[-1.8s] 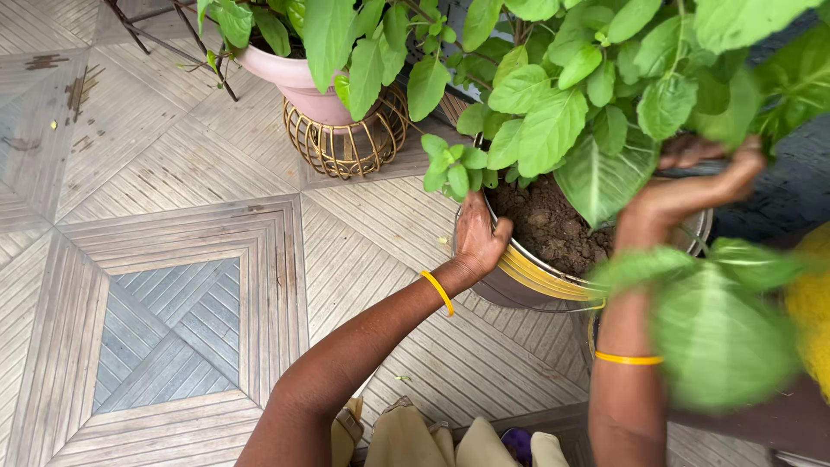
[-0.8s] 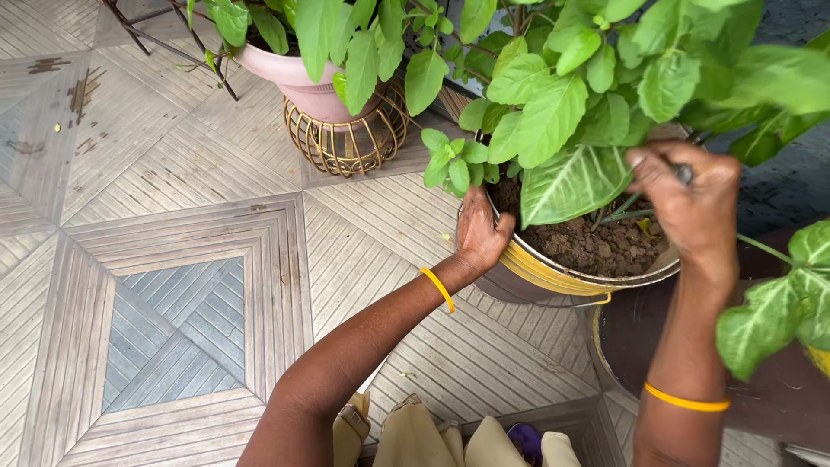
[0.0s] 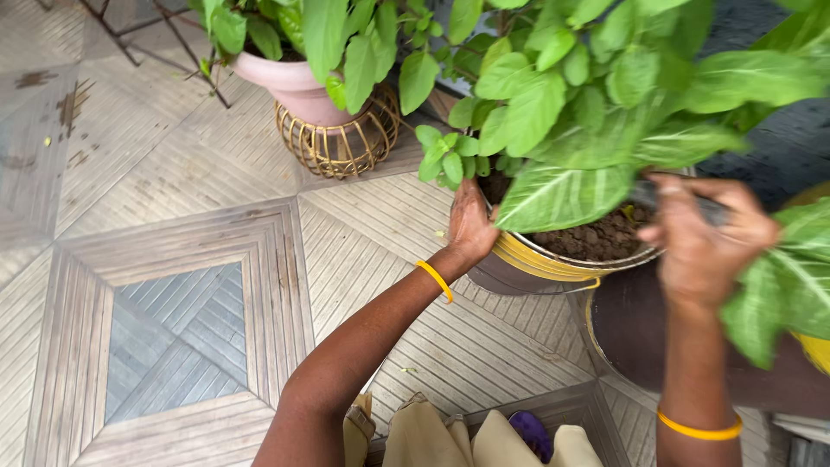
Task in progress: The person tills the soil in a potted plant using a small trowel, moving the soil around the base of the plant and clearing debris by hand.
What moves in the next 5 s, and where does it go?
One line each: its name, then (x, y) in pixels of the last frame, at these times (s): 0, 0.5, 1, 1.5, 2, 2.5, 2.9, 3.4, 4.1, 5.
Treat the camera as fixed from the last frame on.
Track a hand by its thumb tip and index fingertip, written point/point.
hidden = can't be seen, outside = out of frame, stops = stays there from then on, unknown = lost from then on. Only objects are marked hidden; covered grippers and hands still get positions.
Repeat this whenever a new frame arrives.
small metal trowel with a dark handle: (645, 193) (617, 199) (630, 217) (612, 212) (600, 209) (552, 192) (638, 204) (619, 204) (636, 194) (602, 190)
left hand: (505, 201)/(471, 165) (506, 200)/(472, 175) (534, 215)/(538, 173) (520, 180)/(545, 166) (631, 256)/(662, 225) (579, 236)/(606, 203) (547, 192)/(600, 181) (565, 245)/(577, 187) (567, 219)/(578, 197) (526, 216)/(542, 189)
right hand: (674, 187)/(673, 189) (609, 195)/(608, 182) (606, 202)/(614, 192) (642, 206)/(645, 196) (796, 208)/(773, 222) (704, 197)/(713, 190) (664, 190)/(665, 193) (704, 165)/(686, 200) (712, 161)/(689, 184) (661, 164)/(653, 170)

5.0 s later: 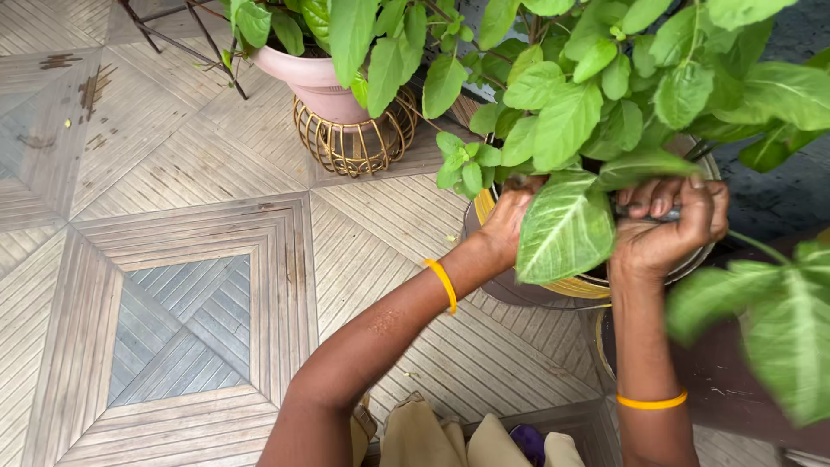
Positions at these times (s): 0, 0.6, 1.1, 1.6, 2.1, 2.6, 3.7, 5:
small metal trowel with a dark handle: (625, 213) (573, 209) (669, 242) (616, 227) (592, 233) (573, 237) (616, 228) (683, 185)
left hand: (544, 233)/(561, 207) (617, 248)/(629, 227) (577, 247)/(589, 221) (552, 225)/(557, 206) (535, 227)/(550, 206) (511, 233)/(528, 206) (544, 219)/(545, 204) (579, 200)/(580, 188)
right hand: (689, 191)/(680, 196) (794, 242)/(770, 234) (722, 234)/(733, 230) (678, 199)/(667, 211) (604, 227)/(594, 220) (615, 216)/(608, 223) (663, 186)/(640, 204) (791, 140)/(754, 178)

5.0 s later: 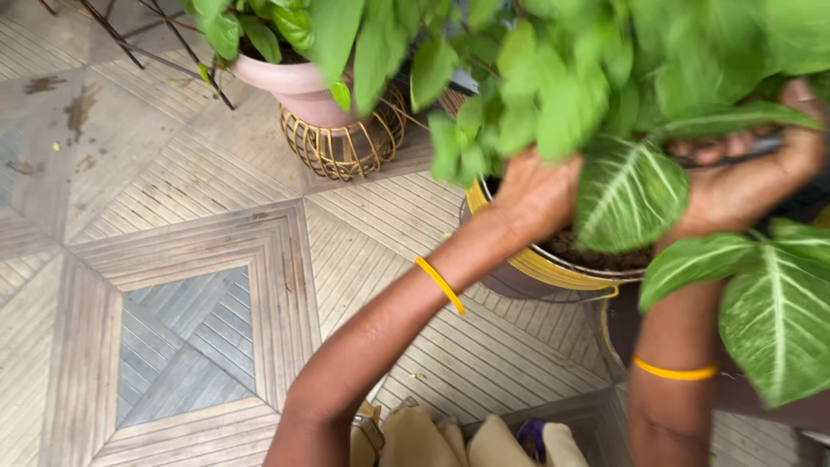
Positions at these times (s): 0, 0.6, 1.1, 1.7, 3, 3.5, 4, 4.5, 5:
small metal trowel with a dark handle: (687, 161) (694, 165) (716, 166) (657, 107) (626, 150) (630, 161) (629, 148) (633, 137) (647, 154)
left hand: (577, 183)/(578, 171) (547, 199)/(555, 161) (587, 199)/(587, 176) (557, 174)/(563, 150) (483, 236)/(500, 196) (495, 272)/(517, 214) (505, 272)/(525, 209) (507, 265)/(525, 210) (506, 265)/(520, 211)
right hand: (803, 104)/(763, 149) (783, 100)/(753, 141) (811, 98)/(783, 147) (708, 49)/(690, 79) (780, 100)/(733, 122) (718, 94)/(701, 125) (739, 90)/(718, 119) (768, 78)/(746, 105) (783, 92)/(769, 114)

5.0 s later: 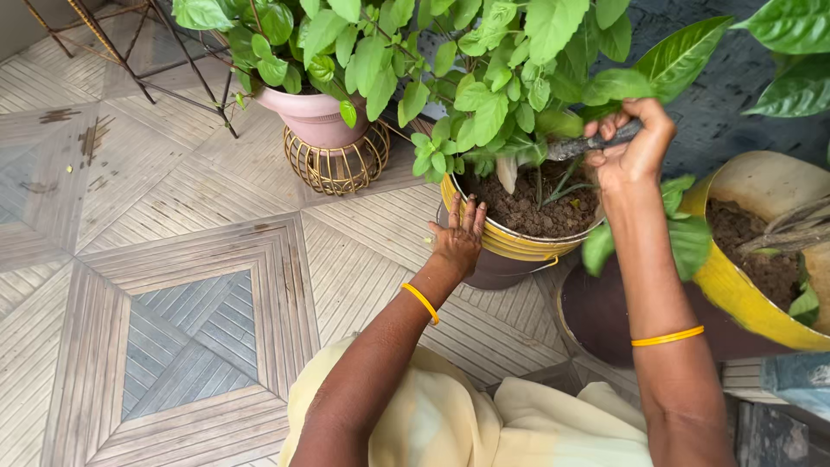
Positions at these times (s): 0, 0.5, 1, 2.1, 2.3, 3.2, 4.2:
small metal trowel with a dark handle: (558, 150) (556, 162) (547, 166) (542, 160) (533, 152) stops
right hand: (628, 107)/(624, 121) (621, 106)/(618, 124) (590, 113)/(590, 129) (575, 106)/(574, 120) (574, 102)/(570, 123) (565, 96)/(566, 116) (570, 109)/(567, 122)

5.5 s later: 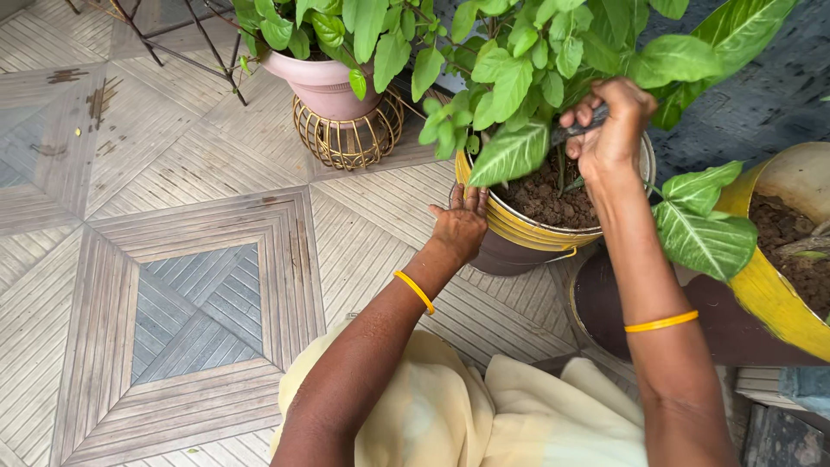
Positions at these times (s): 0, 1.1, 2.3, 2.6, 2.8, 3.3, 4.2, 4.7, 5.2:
small metal trowel with a dark handle: (555, 136) (544, 137) (555, 137) (557, 146) (560, 137) (570, 146) (540, 150) (547, 153) (552, 154)
right hand: (597, 95)/(595, 107) (575, 108)/(569, 116) (606, 98)/(597, 107) (606, 111)/(600, 121) (618, 95)/(610, 98) (632, 90)/(631, 98) (602, 97)/(599, 108) (614, 92)/(613, 103) (614, 104)/(608, 104)

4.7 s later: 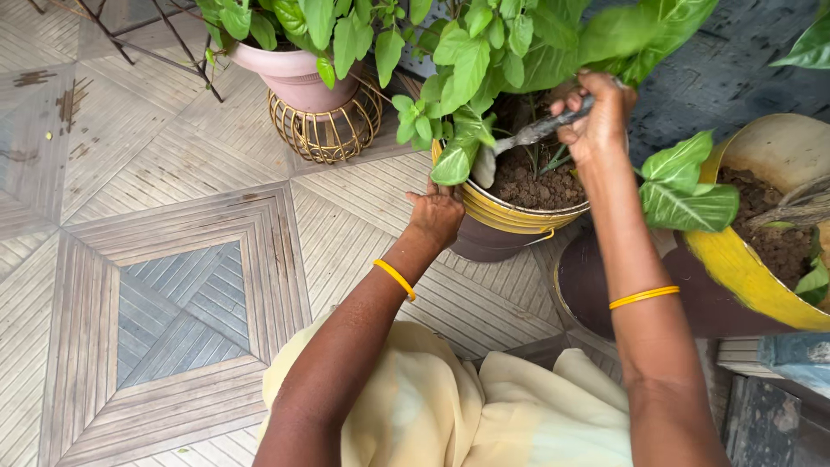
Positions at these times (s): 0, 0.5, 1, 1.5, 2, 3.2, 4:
small metal trowel with a dark handle: (521, 137) (526, 138) (555, 136) (525, 153) (505, 169) (517, 190) (484, 166)
left hand: (448, 217)/(455, 176) (449, 211)/(462, 174) (454, 212)/(463, 191) (473, 186)/(473, 175) (491, 127)/(472, 112) (504, 67)/(477, 39) (504, 79)/(478, 51)
right hand: (583, 70)/(584, 81) (585, 83)/(578, 83) (610, 92)/(614, 101) (565, 129)/(564, 130) (532, 166)/(569, 165) (558, 225)/(551, 190) (500, 187)/(501, 161)

